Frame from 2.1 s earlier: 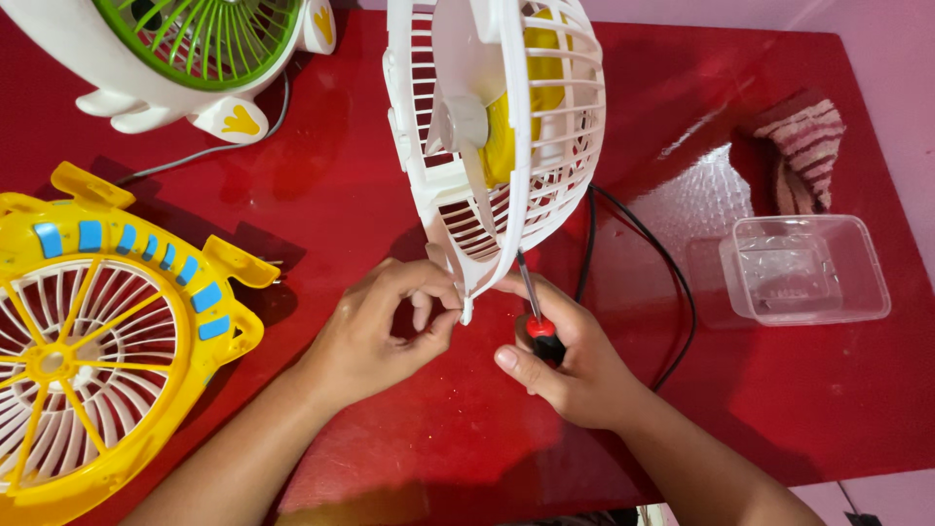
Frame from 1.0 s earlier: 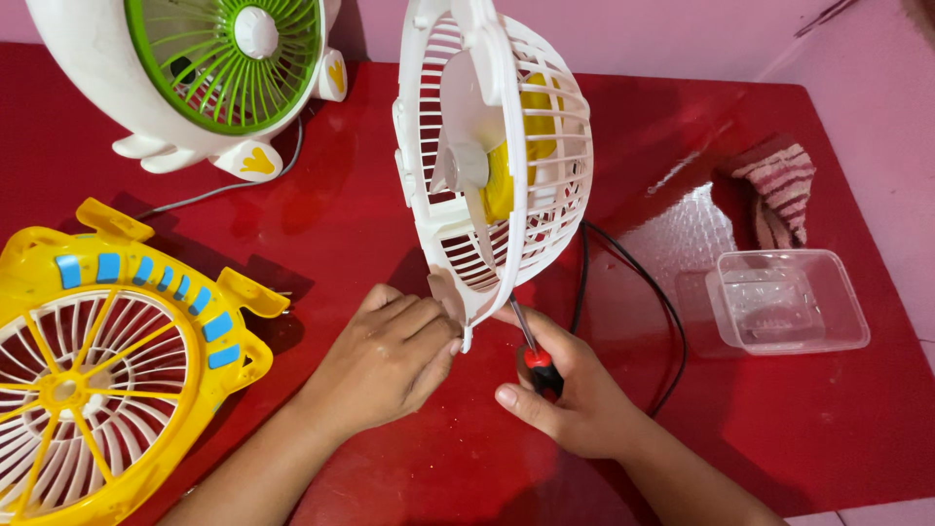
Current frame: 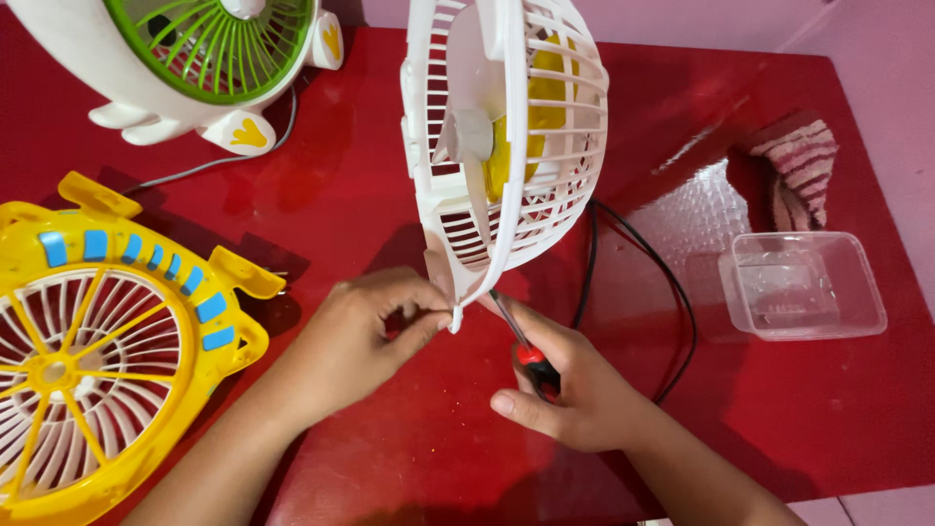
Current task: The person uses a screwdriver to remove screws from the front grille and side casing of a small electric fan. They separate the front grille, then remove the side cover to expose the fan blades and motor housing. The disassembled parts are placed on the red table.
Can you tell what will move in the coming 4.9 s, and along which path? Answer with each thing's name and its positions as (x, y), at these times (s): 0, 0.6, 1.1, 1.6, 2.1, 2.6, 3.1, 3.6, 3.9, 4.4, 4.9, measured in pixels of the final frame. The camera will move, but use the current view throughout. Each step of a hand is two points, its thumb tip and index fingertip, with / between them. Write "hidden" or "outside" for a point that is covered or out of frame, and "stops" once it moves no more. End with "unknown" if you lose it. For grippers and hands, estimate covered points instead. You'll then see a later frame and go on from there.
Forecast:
white fan housing with yellow motor: (504, 143) (497, 113) (494, 100) (506, 104) (507, 99) (507, 104) (508, 105) (513, 122) (513, 127) stops
red and black screwdriver: (526, 351) (494, 326) (480, 316) (474, 314) (487, 305) (484, 303) (492, 292) (490, 302) (488, 303) (491, 296) (492, 291)
left hand: (440, 323)/(442, 313) (415, 297)/(408, 269) (386, 270)/(380, 241) (395, 286)/(392, 246) (398, 282)/(393, 249) (398, 281)/(394, 247) (398, 279)/(393, 246) (398, 287)/(381, 264) stops
right hand: (496, 402)/(487, 291) (517, 347)/(462, 274) (485, 339)/(457, 278) (501, 334)/(466, 298) (509, 325)/(485, 292) (501, 325)/(484, 287) (536, 298)/(504, 279) (562, 280)/(518, 289) (543, 302)/(522, 288) (533, 325)/(530, 289) (538, 319)/(534, 284)

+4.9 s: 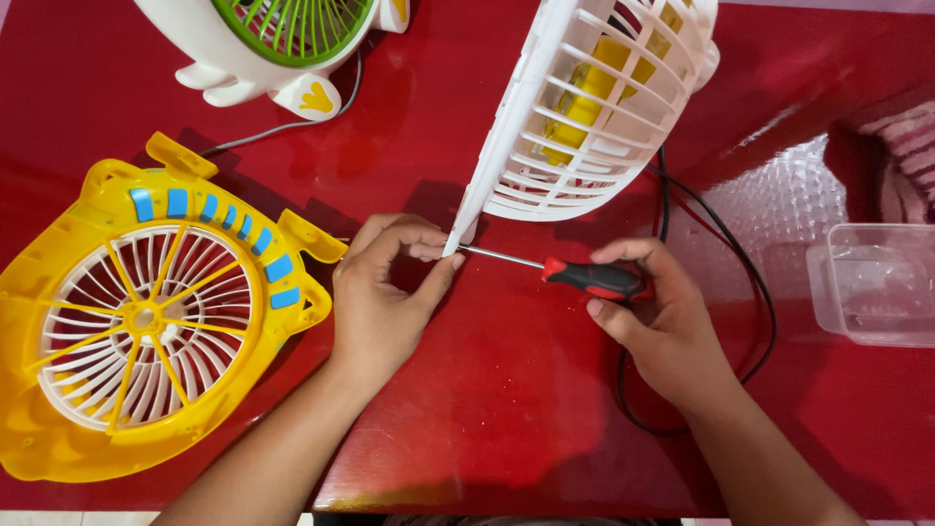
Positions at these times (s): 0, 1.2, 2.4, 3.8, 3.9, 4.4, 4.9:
white fan housing with yellow motor: (592, 98) (588, 73) (584, 76) (583, 73) (584, 72) (584, 67) (584, 64)
right hand: (600, 301)/(598, 264) (606, 276)/(594, 241) (588, 290)/(586, 267) (574, 285)/(573, 249) (569, 289)/(568, 255) (619, 253)/(591, 221) (629, 248)/(602, 210)

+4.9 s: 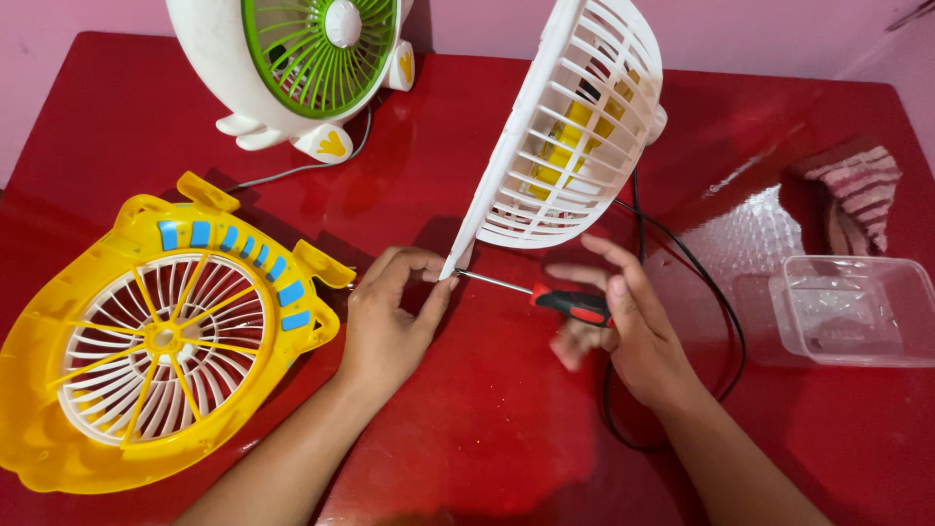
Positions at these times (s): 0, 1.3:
left hand: (449, 279)/(441, 264) (450, 281)/(433, 241)
right hand: (609, 283)/(584, 249) (585, 295)/(566, 283)

